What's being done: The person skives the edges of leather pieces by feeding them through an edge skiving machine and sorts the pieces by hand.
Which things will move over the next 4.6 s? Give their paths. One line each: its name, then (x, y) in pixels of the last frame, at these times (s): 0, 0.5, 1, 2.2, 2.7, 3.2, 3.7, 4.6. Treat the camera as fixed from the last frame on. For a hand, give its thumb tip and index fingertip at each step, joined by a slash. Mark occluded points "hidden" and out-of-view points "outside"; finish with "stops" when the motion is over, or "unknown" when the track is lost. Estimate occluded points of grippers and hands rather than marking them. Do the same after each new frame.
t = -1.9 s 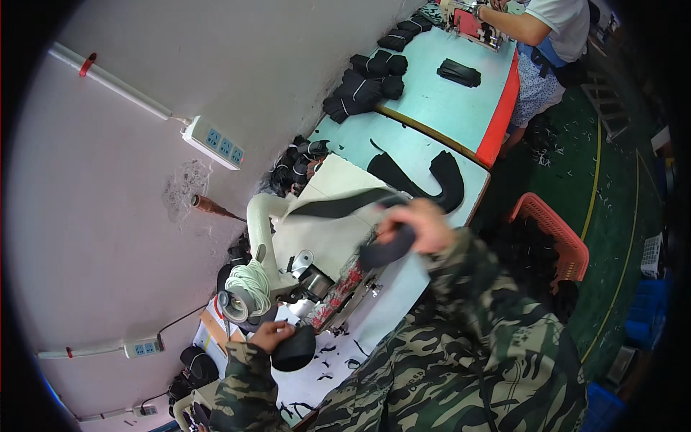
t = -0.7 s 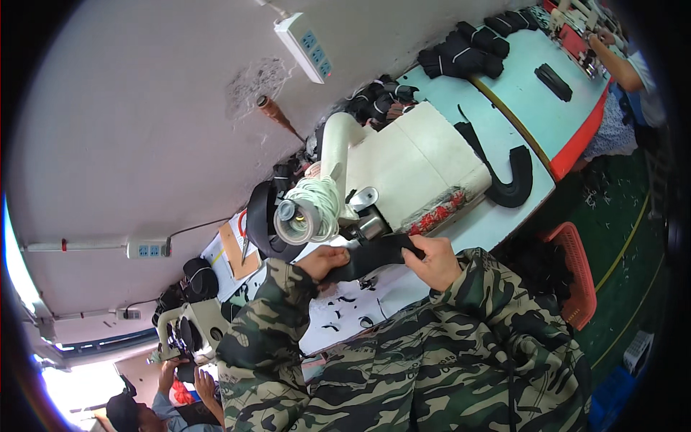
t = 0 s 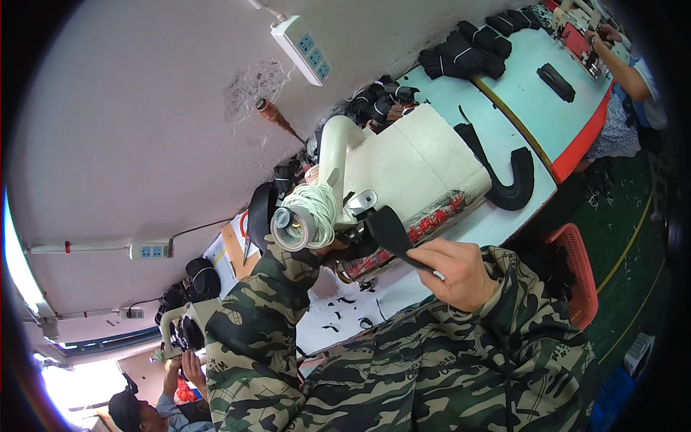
curved black leather piece: (387, 231) (413, 237) (475, 245) hidden hidden hidden hidden hidden
stack of curved black leather pieces: (510, 198) (510, 198) (510, 198) (509, 198) (525, 60) (498, 136) stops
stack of curved black leather pieces: (262, 216) (262, 216) (262, 216) (262, 216) (262, 216) (266, 224) (233, 249) (280, 347)
left hand: (332, 214)/(331, 223) (390, 252)/(396, 262) (432, 264)/(434, 252) (520, 229)/(528, 198) (375, 305)/(357, 294) (275, 238)/(256, 244) (246, 231)/(247, 223) (280, 327)/(262, 278)
right hand: (426, 269)/(418, 252) (424, 311)/(418, 295) (488, 226)/(485, 216) (533, 194)/(523, 202) (531, 82)/(532, 73) (501, 183)/(501, 162) (313, 218)/(309, 193) (324, 321)/(327, 332)

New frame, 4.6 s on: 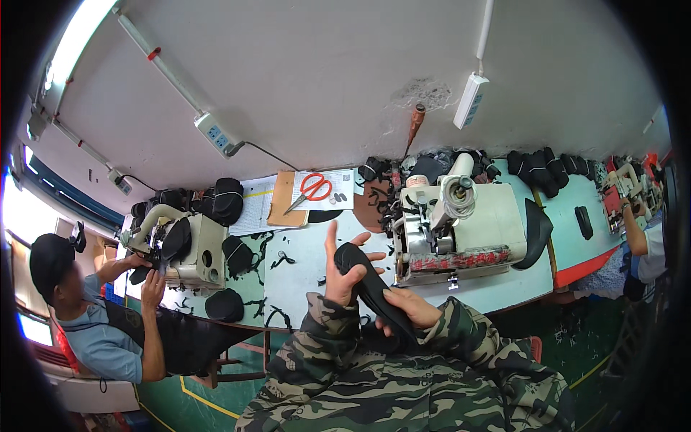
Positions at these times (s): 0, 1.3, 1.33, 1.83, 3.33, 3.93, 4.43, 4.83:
stack of curved black leather pieces: (369, 286) (422, 283) (423, 283) (426, 279) (424, 281) (428, 279) stops
left hand: (363, 271)/(349, 226) (416, 246)/(412, 245) (413, 246)/(410, 247) (414, 245)/(412, 251) (410, 252)/(403, 249) (412, 254)/(406, 254) (410, 249)/(404, 248) (410, 248)/(406, 251)
right hand: (386, 290)/(373, 304) (426, 292)/(419, 290) (426, 290)/(419, 289) (426, 285)/(421, 290) (422, 284)/(419, 285) (425, 281)/(421, 279) stops

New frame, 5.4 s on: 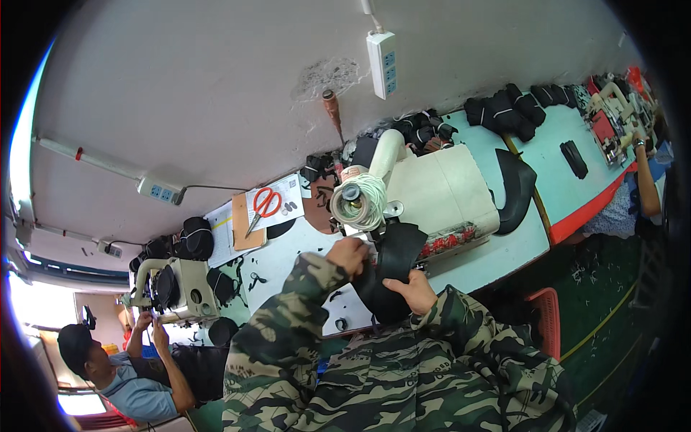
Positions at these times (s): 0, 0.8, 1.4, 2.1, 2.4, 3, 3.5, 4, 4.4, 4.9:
stack of curved black leather pieces: (387, 272) (395, 273) (317, 285) (227, 291) (260, 284) (337, 269) stops
left hand: (366, 245)/(363, 257) (367, 242)/(364, 243) (352, 317)/(357, 299) (261, 262)/(275, 251) (285, 278)/(275, 268) (330, 244)/(332, 251) (322, 237)/(326, 236) (305, 234)/(309, 237) (329, 225)/(333, 225) (329, 288)/(321, 289)
right hand: (388, 281)/(384, 274) (395, 281)/(392, 273) (334, 288)/(337, 274) (312, 288)/(292, 271) (339, 313)/(328, 299) (403, 305)/(402, 293) (377, 229)/(374, 219) (419, 289)/(424, 292) (411, 279)/(421, 279) (415, 280)/(422, 280)

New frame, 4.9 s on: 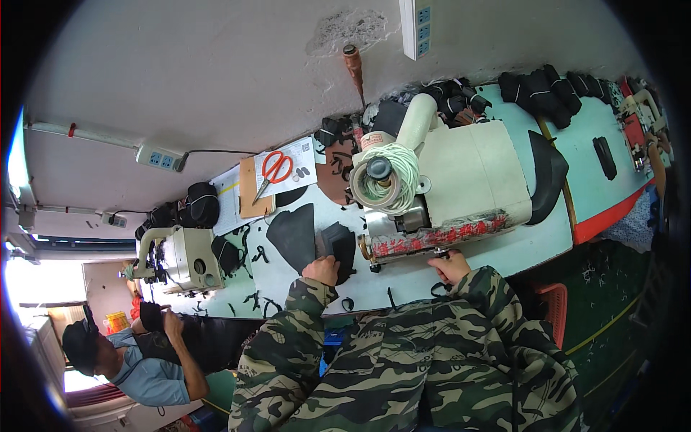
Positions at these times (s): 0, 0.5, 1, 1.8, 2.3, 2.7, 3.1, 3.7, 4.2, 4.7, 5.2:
stack of curved black leather pieces: (548, 178) (548, 178) (548, 178) (548, 178) (559, 162) (552, 180) stops
curved black leather piece: (337, 251) (376, 255) (383, 241) (426, 218) (522, 192) (522, 194) (531, 194) (531, 194) (531, 194) hidden hidden
curved black leather piece: hidden hidden hidden hidden hidden (335, 270) (369, 272) (373, 240) (398, 208) (464, 243) (459, 252)
left hand: (338, 264)/(330, 264) (377, 247)/(376, 250) (259, 208)/(246, 210) (383, 230)/(375, 228) (348, 274)/(336, 263) (331, 266)/(326, 254) (358, 267)/(365, 263) (364, 216)/(359, 212) (373, 202)/(369, 195) (413, 248)/(425, 241) (430, 255)/(431, 272)
right hand: (431, 262)/(437, 263) (409, 263)/(403, 242) (399, 265)/(393, 257) (444, 183)/(445, 165) (547, 174)/(543, 165) (528, 226)/(525, 212) (400, 283)/(391, 253) (393, 261)/(386, 243) (418, 263)/(414, 250) (469, 248)/(463, 231) (452, 264)/(446, 253)

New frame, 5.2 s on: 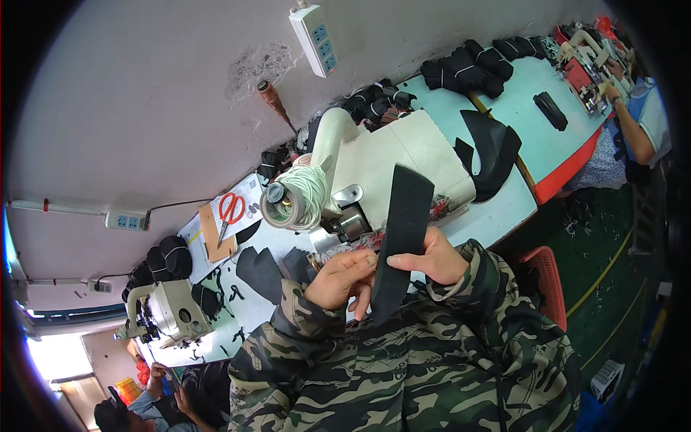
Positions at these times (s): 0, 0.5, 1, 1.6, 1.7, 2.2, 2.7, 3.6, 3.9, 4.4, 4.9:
curved black leather piece: (399, 248) (431, 227) (408, 245) (418, 317) (386, 311) (438, 254) (466, 228) hidden hidden hidden hidden
curved black leather piece: hidden hidden hidden hidden hidden (301, 278) (331, 257) (361, 235) (424, 186) (504, 210) hidden
curved black leather piece: hidden hidden hidden hidden hidden hidden hidden hidden hidden (330, 265) (346, 239)
left hand: (370, 258)/(376, 274) (367, 290)/(373, 289) (385, 266)/(392, 277) (332, 293)/(322, 293) (317, 287)/(305, 289) (292, 281)/(293, 278) (323, 247)/(323, 243) (332, 248)/(327, 245) (324, 284)/(312, 285) (327, 267)/(328, 265) (327, 227)/(323, 219)
right hand: (395, 261)/(386, 252) (439, 209)/(433, 201) (416, 274)/(416, 261) (429, 333)/(415, 316) (415, 328)/(400, 302) (456, 247)/(440, 220) (491, 208)/(479, 199) (376, 199)/(385, 190) (434, 186)/(420, 154) (527, 173)/(515, 149) (500, 177)/(495, 165)

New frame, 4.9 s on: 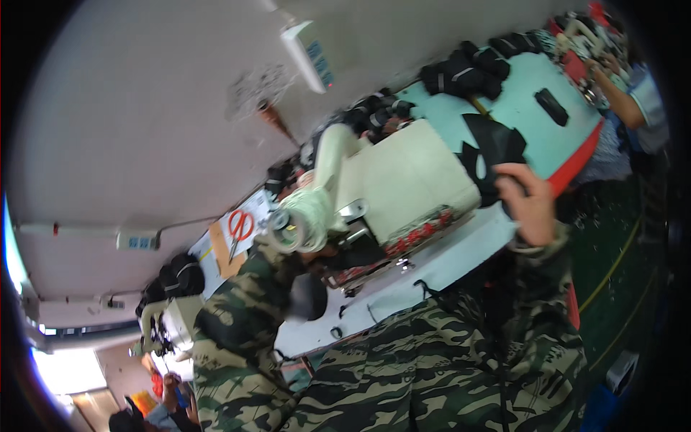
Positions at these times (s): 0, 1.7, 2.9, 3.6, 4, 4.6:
curved black leather piece: hidden hidden (336, 271) (352, 238) (488, 193) (491, 172)
left hand: (335, 241)/(331, 233) (336, 258)/(329, 257) (326, 261)/(325, 256) (322, 253)/(321, 235) (320, 286)/(303, 275) (314, 280)/(305, 271)
right hand: (502, 183)/(497, 172) (543, 185)/(534, 174) (410, 246)/(414, 244) (366, 230)/(380, 220) (496, 144)/(488, 140) (482, 197)/(475, 179)

